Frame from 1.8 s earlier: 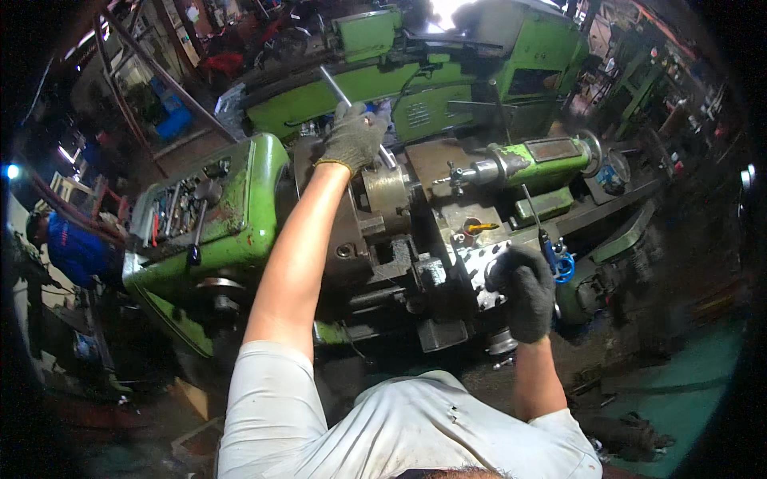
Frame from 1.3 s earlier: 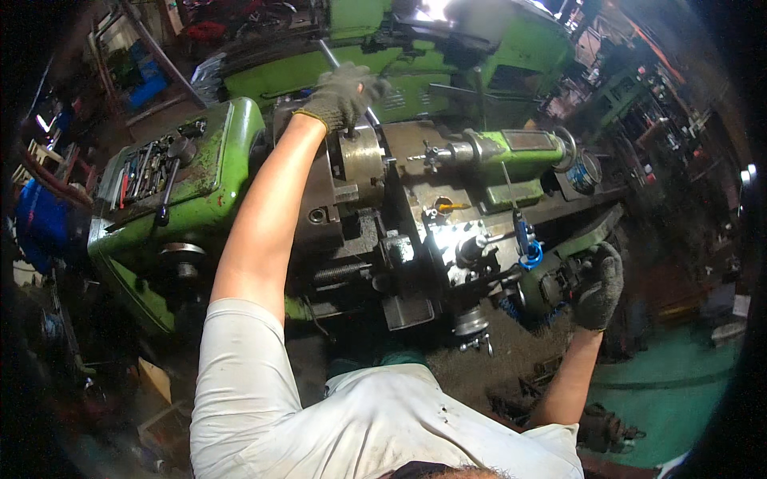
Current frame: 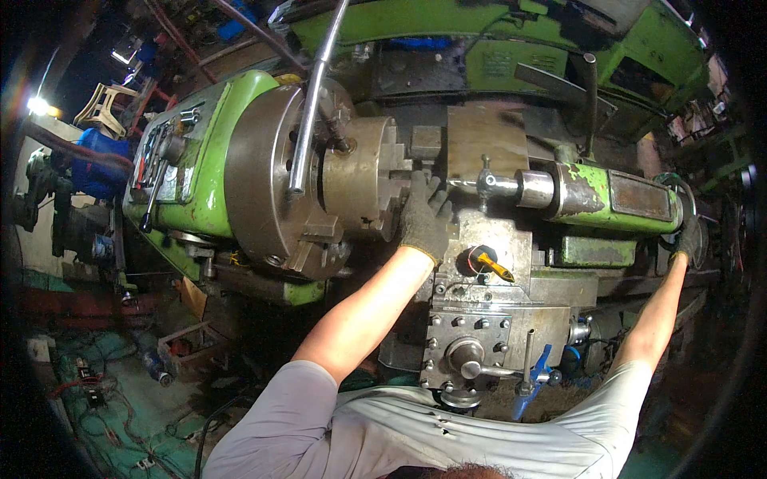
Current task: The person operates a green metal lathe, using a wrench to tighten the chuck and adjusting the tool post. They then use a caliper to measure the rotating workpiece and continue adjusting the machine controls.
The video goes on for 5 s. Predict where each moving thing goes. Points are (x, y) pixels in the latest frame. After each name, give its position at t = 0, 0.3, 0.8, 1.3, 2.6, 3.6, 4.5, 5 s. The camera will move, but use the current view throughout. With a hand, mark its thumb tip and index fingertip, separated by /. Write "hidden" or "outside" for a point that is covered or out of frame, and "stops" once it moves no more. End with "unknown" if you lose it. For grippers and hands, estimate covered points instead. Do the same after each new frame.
chuck wrench with long steel handle: (316, 84) (316, 84) (316, 84) (316, 84) (316, 84) (316, 84) (358, 56) (379, 78)
left hand: (415, 175)/(430, 174) (420, 173)/(427, 175) (415, 170)/(427, 175) (423, 170)/(434, 181) (423, 176)/(433, 172) (437, 203)/(444, 202) (386, 72)/(387, 64) (349, 79)/(365, 63)
right hand: (689, 210)/(690, 212) (687, 213)/(687, 212) (690, 212)/(690, 212) (691, 215)/(694, 215) (686, 203)/(681, 191) (679, 205)/(676, 196) (673, 357)/(683, 332) (526, 154)/(546, 67)

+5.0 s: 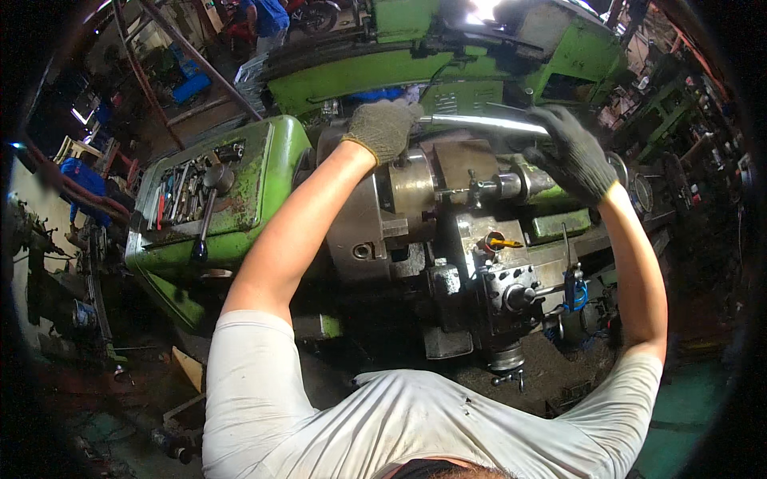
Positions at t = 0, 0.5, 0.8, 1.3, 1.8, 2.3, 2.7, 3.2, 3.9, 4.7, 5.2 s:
chuck wrench with long steel handle: (453, 120) (455, 145) (462, 160) (406, 214) (333, 129) (429, 94) (408, 100) (427, 113) (425, 113) (446, 119) (441, 123)
left hand: (405, 121)/(412, 111) (417, 148)/(418, 130) (418, 143)/(424, 132) (427, 143)/(419, 121) (444, 151)/(426, 126) (437, 139)/(428, 113) (429, 146)/(417, 134) (402, 129)/(392, 112) (403, 145)/(383, 142) (384, 145)/(369, 143) (395, 140)/(376, 136)
right hand: (532, 150)/(533, 110) (539, 191)/(523, 176) (527, 212)/(518, 209) (388, 298)/(386, 280) (417, 292)/(410, 257) (475, 147)/(472, 108) (416, 108)/(419, 104) (432, 118)/(437, 104) (479, 93)/(483, 82) (534, 117)/(538, 108) (534, 122)/(537, 113)

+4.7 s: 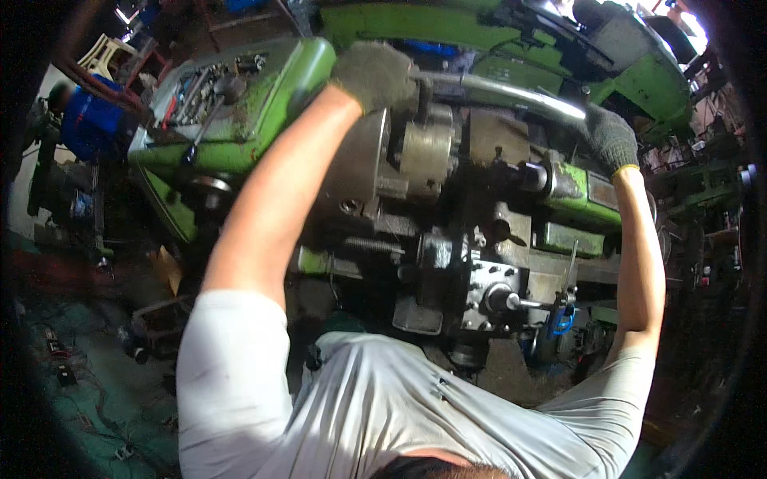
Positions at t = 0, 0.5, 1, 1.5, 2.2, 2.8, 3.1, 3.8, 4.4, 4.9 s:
chuck wrench with long steel handle: (485, 86) (482, 88) (493, 92) (492, 95) (507, 101) (358, 13) (162, 171) (252, 283) (278, 260) (252, 254)
left hand: (410, 92)/(395, 86) (424, 90)/(404, 81) (417, 85)/(410, 79) (420, 86)/(414, 75) (460, 100)/(442, 82) (344, 56)/(343, 59) (188, 175)/(188, 166) (280, 276)/(279, 276) (303, 257)/(307, 255) (290, 260)/(283, 262)
right hand: (582, 122)/(589, 114) (580, 126)/(586, 118) (581, 135)/(597, 137) (575, 145)/(596, 147) (632, 169)/(639, 156) (603, 379)/(612, 369) (577, 397)/(587, 388) (493, 388)/(496, 382) (482, 469)/(488, 465) (484, 444)/(493, 438)

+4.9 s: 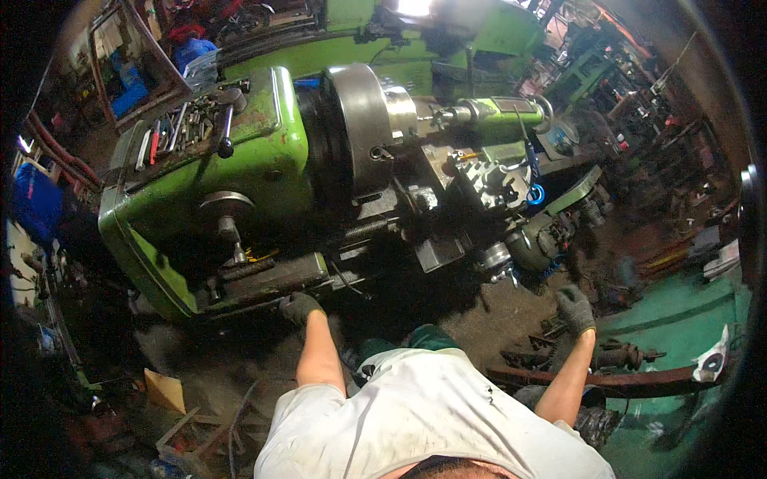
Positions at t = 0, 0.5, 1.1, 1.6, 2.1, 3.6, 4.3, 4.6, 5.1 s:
large round lathe chuck: (369, 122) (369, 122) (366, 124) (355, 127) (353, 129) (379, 114) (371, 122) stops
green tailstock: (501, 120) (501, 120) (501, 120) (492, 119) (508, 117) (517, 113) stops
left hand: (293, 292)/(287, 300) (357, 147)/(346, 137) (358, 80)/(322, 68) (336, 78)/(321, 78) (337, 76)/(314, 75) (372, 69)/(324, 52) (358, 73)/(307, 50) (354, 106)/(302, 89) (336, 112)/(295, 88)
right hand: (562, 292)/(563, 288) (565, 140)/(566, 143) (544, 108)/(552, 109) (540, 107)/(544, 107) (552, 109)/(561, 114) (514, 306)/(514, 313) (502, 303)/(500, 310) (493, 270)/(489, 271) (476, 256)/(474, 256)

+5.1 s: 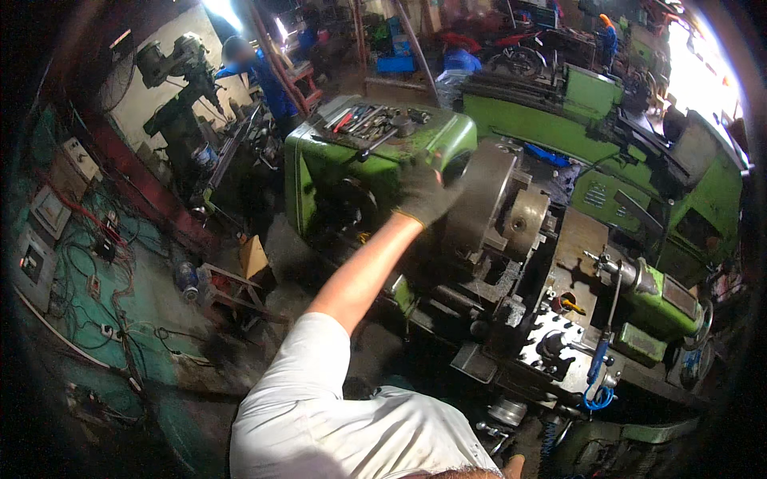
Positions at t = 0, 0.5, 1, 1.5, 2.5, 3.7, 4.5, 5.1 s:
small red oil cup: (564, 301) (564, 301) (564, 301) (564, 301) (564, 301) (564, 301) (561, 291) (558, 283)
yellow-handled brush: (574, 308) (574, 308) (574, 308) (574, 308) (574, 308) (574, 308) (562, 296) (560, 288)
gear lever with black knob: (380, 141) (388, 151) (394, 148) stops
left hand: (461, 182)/(435, 144) (400, 154)/(390, 162) (446, 248)/(442, 247) (421, 329)/(419, 331) (448, 324)/(445, 322) (535, 308)/(548, 288) (546, 293)/(557, 284) (544, 290)/(548, 278)
right hand: (522, 404)/(523, 404) (496, 442)/(499, 441) (458, 470)/(462, 468) (445, 475)/(450, 478) (545, 462)/(546, 463) (594, 335)/(601, 320) (561, 322)/(563, 298) (556, 311)/(564, 286)

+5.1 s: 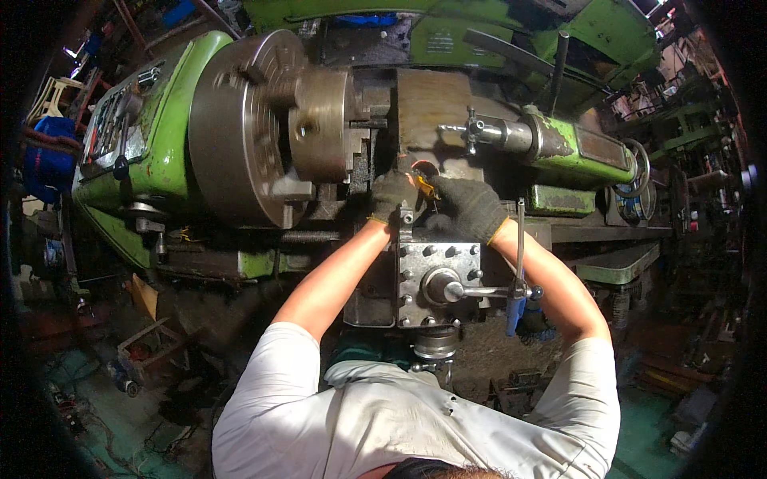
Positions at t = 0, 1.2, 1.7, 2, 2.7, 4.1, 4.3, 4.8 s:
steel tap holder with cross handle: (478, 131) (478, 131) (478, 131) (478, 131) (475, 128) (459, 124) (449, 121) (446, 125)
small red oil cup: (422, 175) (416, 178) (414, 176) (417, 176) (410, 175) (400, 159) (395, 156) (392, 156)
yellow-handled brush: (425, 188) (427, 195) (428, 192) (429, 190) (424, 190) (410, 174) (405, 169) (404, 169)
left hand: (409, 184)/(409, 167) (411, 175)/(410, 163) (418, 186)/(412, 162) (419, 187)/(414, 161) (398, 179)/(401, 160) (405, 180)/(393, 152) (393, 178)/(381, 154) (402, 174)/(385, 149)
right hand: (433, 219)/(431, 183) (462, 185)/(459, 172) (467, 175)/(466, 167) (463, 174)/(460, 162) (439, 158)/(435, 136) (449, 103)/(446, 113) (435, 95)/(433, 107) (439, 109)/(436, 115)

